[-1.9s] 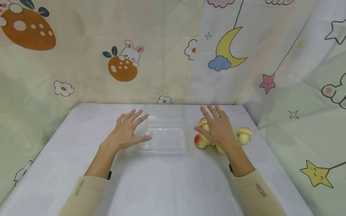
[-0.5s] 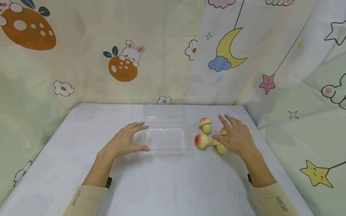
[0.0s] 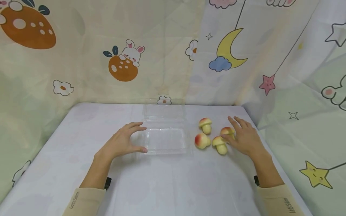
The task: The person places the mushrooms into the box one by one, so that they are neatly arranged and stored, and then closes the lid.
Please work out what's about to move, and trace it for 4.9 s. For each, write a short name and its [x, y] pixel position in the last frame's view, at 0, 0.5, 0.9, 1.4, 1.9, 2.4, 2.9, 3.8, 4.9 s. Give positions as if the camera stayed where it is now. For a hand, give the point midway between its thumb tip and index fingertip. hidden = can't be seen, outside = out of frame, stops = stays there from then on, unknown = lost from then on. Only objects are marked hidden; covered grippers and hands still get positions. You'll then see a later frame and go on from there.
yellow toy mushroom with red-tipped cap: [244, 135] [244, 135] [244, 135] [244, 135] [241, 136] [242, 136] [242, 132] [236, 123] [207, 115]
right hand: [228, 127] [239, 126] [243, 126] [245, 128] [243, 131] [243, 131] [245, 128] [239, 120] [209, 112]

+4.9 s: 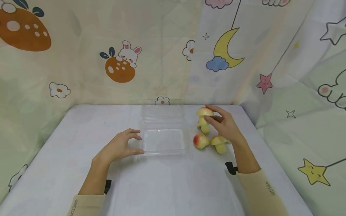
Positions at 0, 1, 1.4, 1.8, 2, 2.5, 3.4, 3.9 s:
yellow toy mushroom with red-tipped cap: [204, 115] [178, 118] [171, 116] [162, 117] [159, 120] [155, 125] [152, 133] [151, 133]
right hand: [207, 112] [178, 115] [170, 113] [162, 114] [158, 117] [154, 123] [151, 129] [150, 129]

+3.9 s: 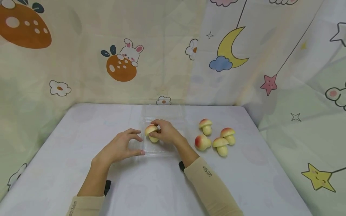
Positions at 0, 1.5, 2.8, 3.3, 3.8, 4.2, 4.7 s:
right hand: [151, 129] [157, 128] [172, 129] [177, 129] [186, 127] [193, 129] [200, 129]

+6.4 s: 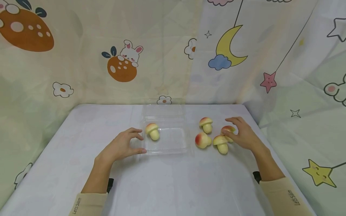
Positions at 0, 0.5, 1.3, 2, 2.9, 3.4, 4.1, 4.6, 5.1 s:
yellow toy mushroom with red-tipped cap: [228, 133] [228, 133] [228, 133] [228, 133] [227, 126] [218, 121] [207, 117] [201, 115] [194, 115]
right hand: [226, 127] [228, 128] [230, 130] [231, 130] [231, 123] [223, 117] [212, 113] [206, 112] [199, 111]

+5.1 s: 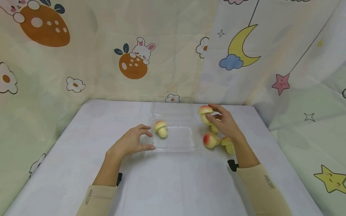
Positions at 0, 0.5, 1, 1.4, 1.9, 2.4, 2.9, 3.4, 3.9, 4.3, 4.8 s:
yellow toy mushroom with red-tipped cap: [205, 114] [197, 114] [186, 117] [180, 120] [177, 125] [174, 128] stops
right hand: [209, 110] [199, 112] [188, 115] [181, 118] [177, 123] [175, 126] [174, 126] [175, 125] [182, 122] [188, 123] [195, 126]

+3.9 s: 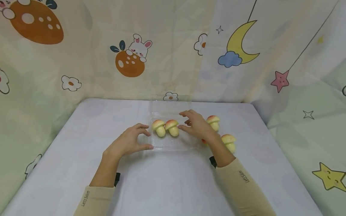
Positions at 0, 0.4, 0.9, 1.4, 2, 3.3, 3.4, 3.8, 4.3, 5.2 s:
right hand: [180, 121] [186, 122] [193, 125] [203, 127] [209, 130] [221, 135] [222, 135] [225, 138] [225, 141] [226, 137]

